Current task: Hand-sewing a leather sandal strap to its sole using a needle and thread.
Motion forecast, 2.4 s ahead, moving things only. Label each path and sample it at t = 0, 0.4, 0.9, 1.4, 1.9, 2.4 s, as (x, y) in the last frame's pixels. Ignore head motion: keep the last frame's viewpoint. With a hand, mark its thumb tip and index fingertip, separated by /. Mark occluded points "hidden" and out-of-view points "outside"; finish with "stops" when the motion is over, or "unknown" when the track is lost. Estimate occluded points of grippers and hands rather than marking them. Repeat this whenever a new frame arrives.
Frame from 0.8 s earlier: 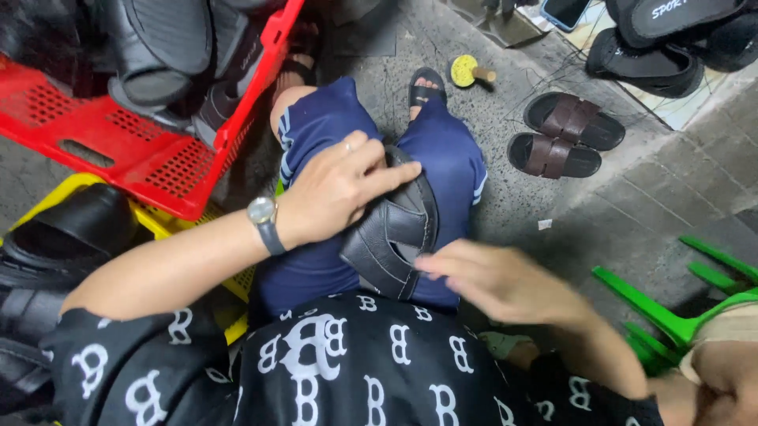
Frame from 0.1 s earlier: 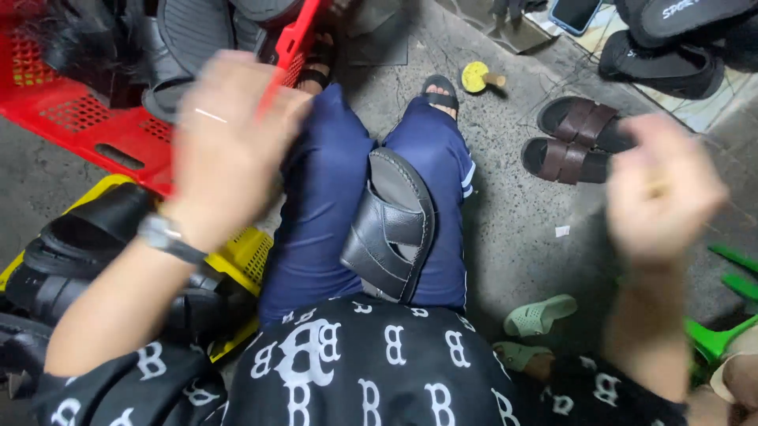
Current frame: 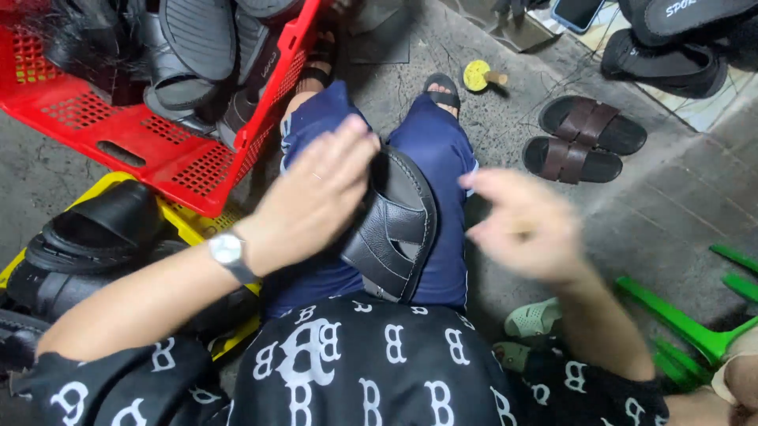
sewing awl with yellow handle: (519, 233) (455, 227) (478, 215) (426, 209) (435, 213) (443, 216)
left hand: (358, 178)/(363, 160) (372, 123)/(373, 159) (419, 244)/(401, 200) (421, 241)/(399, 208) (375, 188)/(360, 182) (375, 193)/(372, 183)
right hand: (491, 209)/(495, 205) (459, 201)/(419, 189) (467, 224)/(435, 207) (435, 216)/(426, 199) (434, 226)/(435, 202) (441, 230)/(441, 206)

